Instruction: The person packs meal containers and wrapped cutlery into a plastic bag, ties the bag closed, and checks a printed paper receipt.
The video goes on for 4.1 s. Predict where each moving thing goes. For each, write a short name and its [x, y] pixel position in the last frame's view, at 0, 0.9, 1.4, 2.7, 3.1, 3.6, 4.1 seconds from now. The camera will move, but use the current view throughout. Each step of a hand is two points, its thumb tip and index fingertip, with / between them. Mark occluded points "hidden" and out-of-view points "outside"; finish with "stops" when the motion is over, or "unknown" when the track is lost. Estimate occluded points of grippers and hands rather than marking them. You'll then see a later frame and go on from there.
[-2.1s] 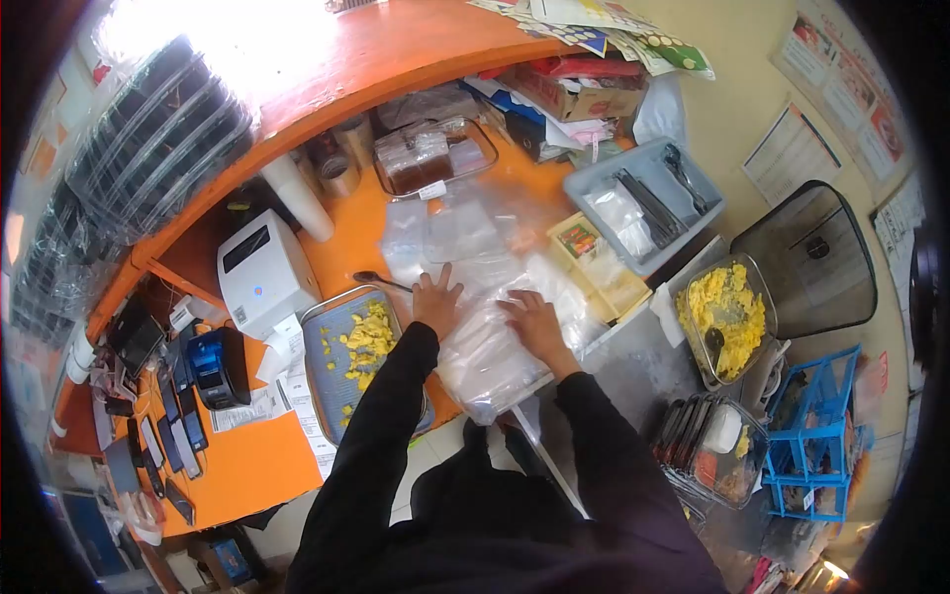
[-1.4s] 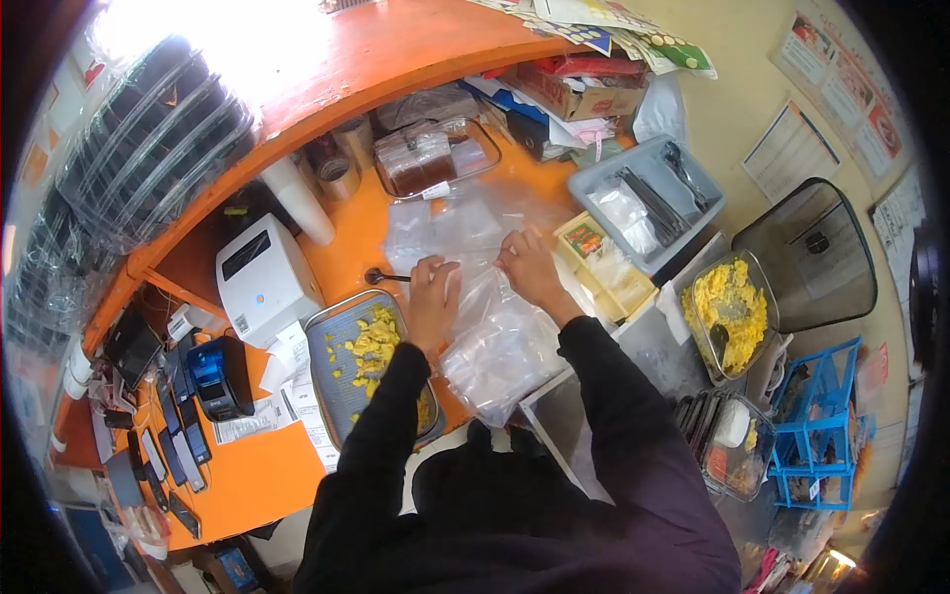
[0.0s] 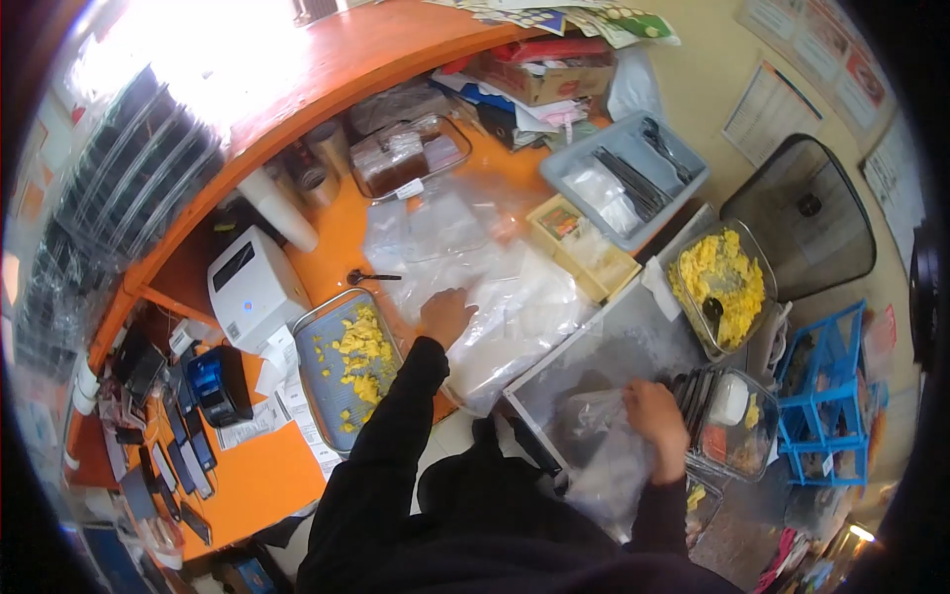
clear plastic carrier bag: [606, 453] [589, 419] stops
large shiny pack of plastic bags: [517, 327] [519, 311] [531, 290] [502, 329] [478, 296] stops
flat stack of translucent plastic bags: [438, 245] [438, 245] [433, 244] [412, 229] [419, 221] [431, 233] [458, 266]
left hand: [476, 312]/[461, 299] [503, 325]/[501, 281] [510, 323]/[500, 313] [503, 309]/[489, 295] [466, 265]/[461, 244] [454, 256]/[444, 253] [451, 271]/[443, 271]
right hand: [627, 398]/[628, 390] [525, 360]/[524, 335] [440, 280]/[420, 269] [448, 223]/[445, 225] [444, 218]/[439, 214] [470, 215]/[464, 214] [504, 279]/[497, 277]

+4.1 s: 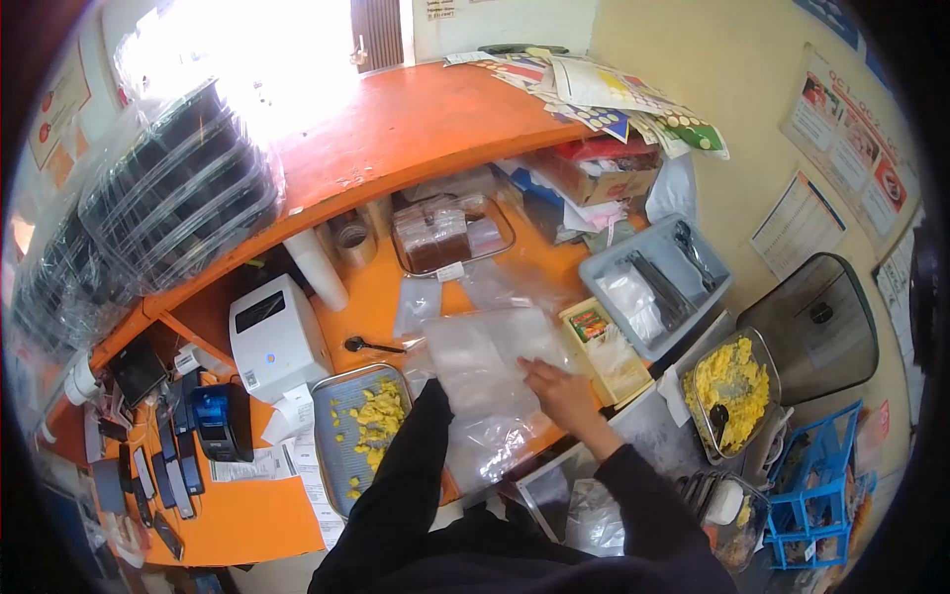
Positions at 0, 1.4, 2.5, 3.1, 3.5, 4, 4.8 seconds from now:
flat stack of translucent plastic bags: [490, 359] [505, 382] [508, 383] [524, 395] [506, 379] stops
small clear plastic pouch: [527, 285] [527, 285] hidden [565, 308] [631, 303] [640, 303] [640, 303]
left hand: [479, 360]/[470, 357] [506, 431]/[480, 400] [513, 456]/[512, 448] [545, 310]/[551, 295] [629, 323]/[618, 315] [582, 262]/[585, 260] [776, 544]/[767, 533]
right hand: [539, 386]/[532, 383] [537, 435]/[531, 421] [568, 443]/[568, 427] [566, 460]/[565, 453] [551, 460]/[549, 448] [596, 442]/[597, 433] outside

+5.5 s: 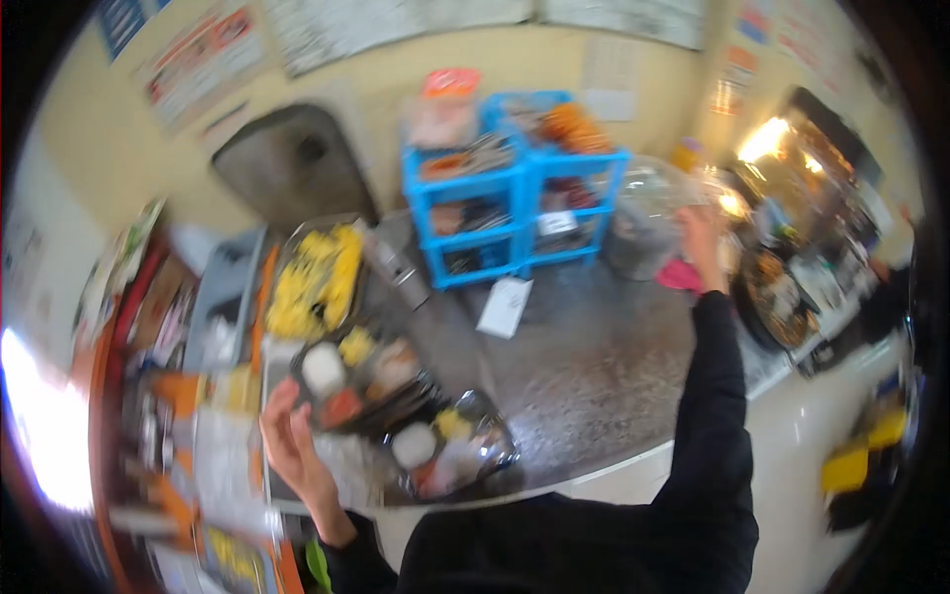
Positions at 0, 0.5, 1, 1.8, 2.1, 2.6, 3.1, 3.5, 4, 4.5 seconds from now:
clear plastic carrier bag: [344, 468] [344, 468] [323, 459] [217, 556] [207, 555] [237, 503] [228, 487] [263, 483] [313, 543] [317, 486]
clear plastic container lid: [675, 200] [651, 213] stops
black lidded meal container: [445, 448] [445, 448] [492, 422] hidden hidden hidden hidden hidden [505, 411] [505, 411]
left hand: [295, 414]/[290, 397] [311, 465]/[323, 468] [340, 478]/[329, 472] [208, 582]/[197, 580] [198, 585]/[187, 576] [213, 545]/[217, 537] [196, 496]/[196, 485] [223, 511]/[215, 495] [261, 562]/[280, 543] [297, 536]/[304, 536]
right hand: [683, 218]/[681, 214] [519, 389]/[524, 377] [537, 383]/[538, 369] [192, 529]/[188, 527] [173, 524]/[175, 527] [196, 446]/[190, 441] [203, 474]/[208, 463] [269, 461]/[267, 450] [315, 559]/[296, 540] [282, 441]/[285, 418]

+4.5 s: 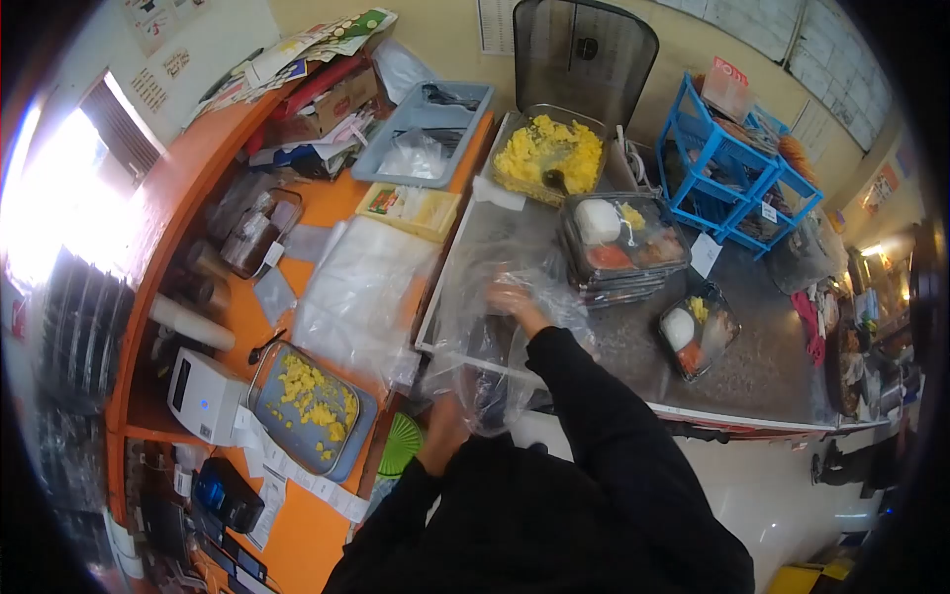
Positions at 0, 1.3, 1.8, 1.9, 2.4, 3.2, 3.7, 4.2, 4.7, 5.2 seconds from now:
clear plastic carrier bag: [497, 339] [530, 353] [555, 345] [555, 334] [555, 334] [555, 334] [555, 334] [525, 314] [510, 320] [526, 328]
black lidded meal container: [698, 331] [698, 331] [698, 331] [696, 327] [687, 369] [598, 370] [530, 342] [523, 350] [514, 324] [532, 324]
left hand: [463, 386]/[465, 390] [482, 350]/[512, 308] [537, 353]/[543, 339] [634, 356]/[640, 352] [670, 361]/[653, 359] [550, 347]/[545, 322] [481, 330]/[484, 330] [459, 313]/[453, 288] [467, 374]/[472, 364] [483, 361]/[487, 320]
right hand: [485, 276]/[495, 255] [560, 390]/[571, 340] [713, 268]/[711, 261] [728, 279]/[731, 275] [733, 349]/[738, 356] [683, 352]/[685, 334] [580, 340]/[581, 329] [574, 355]/[571, 355] [529, 352]/[562, 333] [543, 375]/[593, 345]

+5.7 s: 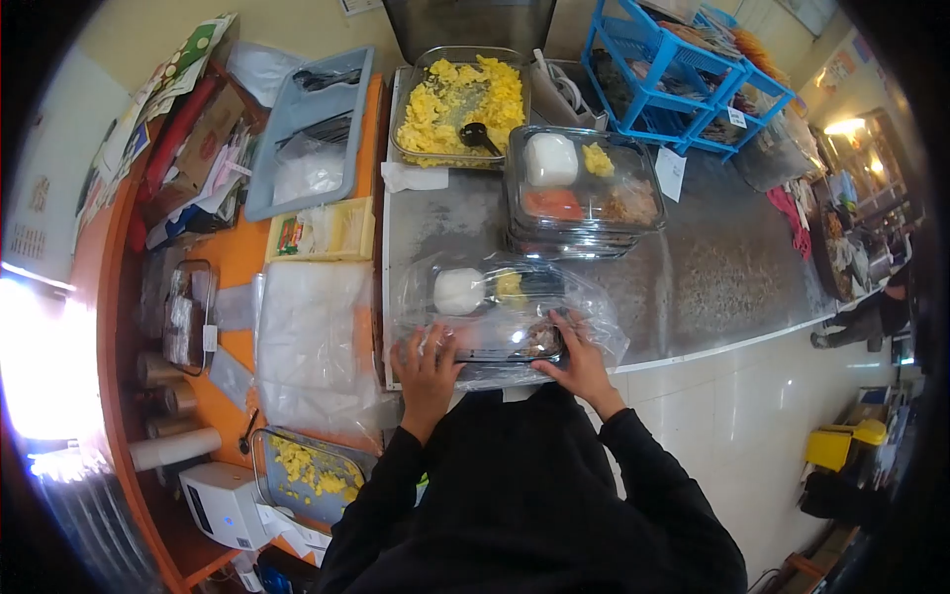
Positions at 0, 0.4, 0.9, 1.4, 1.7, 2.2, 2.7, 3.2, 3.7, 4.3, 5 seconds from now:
clear plastic carrier bag: [505, 319] [534, 322] [567, 311] [581, 299] [610, 296] [610, 300] [628, 304] [436, 317] [556, 335] [567, 323] [591, 325]
black lidded meal container: [497, 313] [532, 314] [572, 307] [572, 307] [572, 307] [572, 307] [572, 307] hidden hidden hidden hidden
black lidded meal container: [585, 181] [585, 181] [585, 181] [585, 181] [585, 181] [634, 189] [700, 191] [627, 354] [548, 314] [577, 293] [577, 293]
left hand: [462, 367]/[454, 336] [474, 370]/[472, 345] [394, 314]/[405, 290] [408, 337]/[400, 310] [455, 357]/[427, 247] [445, 368]/[432, 262] [446, 375]/[435, 261] [434, 406]/[417, 275] [499, 426]/[512, 343] [444, 375]/[423, 300] [486, 150]/[491, 192]
right hand: [536, 363]/[559, 309] [571, 372]/[600, 305] [630, 318]/[633, 232] [680, 318]/[667, 228] [702, 142]/[687, 145] [673, 188]/[666, 186] [742, 212]/[732, 212] [696, 329]/[689, 282] [593, 307]/[582, 304] [617, 373]/[640, 275] [656, 170]/[634, 193]

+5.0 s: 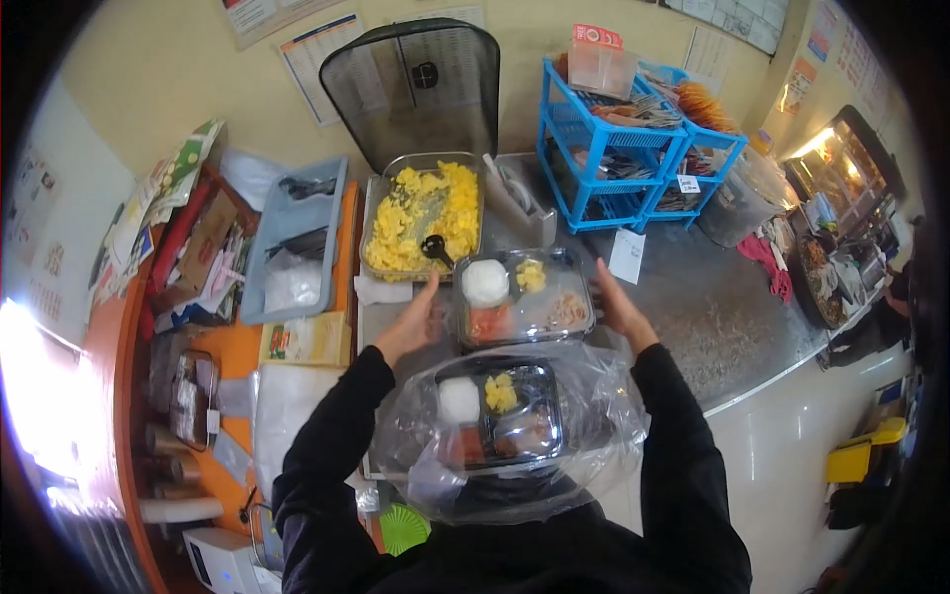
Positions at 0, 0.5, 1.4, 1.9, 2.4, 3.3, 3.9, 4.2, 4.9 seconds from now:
clear plastic carrier bag: [508, 431] [508, 431] [508, 431] [508, 431] [508, 431] [394, 433] [434, 488] [427, 467] [465, 489]
stack of black lidded meal containers: [522, 300] [523, 296] [620, 275] [547, 473] [476, 420] [495, 408] [492, 411] [496, 414] [508, 412]
left hand: [431, 273]/[445, 305] [466, 272]/[495, 285] [493, 214]/[560, 238] [442, 453]/[482, 451] [387, 396]/[425, 393] [407, 445]/[384, 413] [387, 411]/[385, 375] [390, 375]/[405, 341] [449, 532]/[450, 515]
right hand: [601, 264]/[587, 286] [584, 273]/[561, 285] [752, 227]/[714, 226] [657, 446]/[623, 441] [565, 382]/[533, 391] [580, 378]/[552, 385] [561, 404]/[558, 359] stops

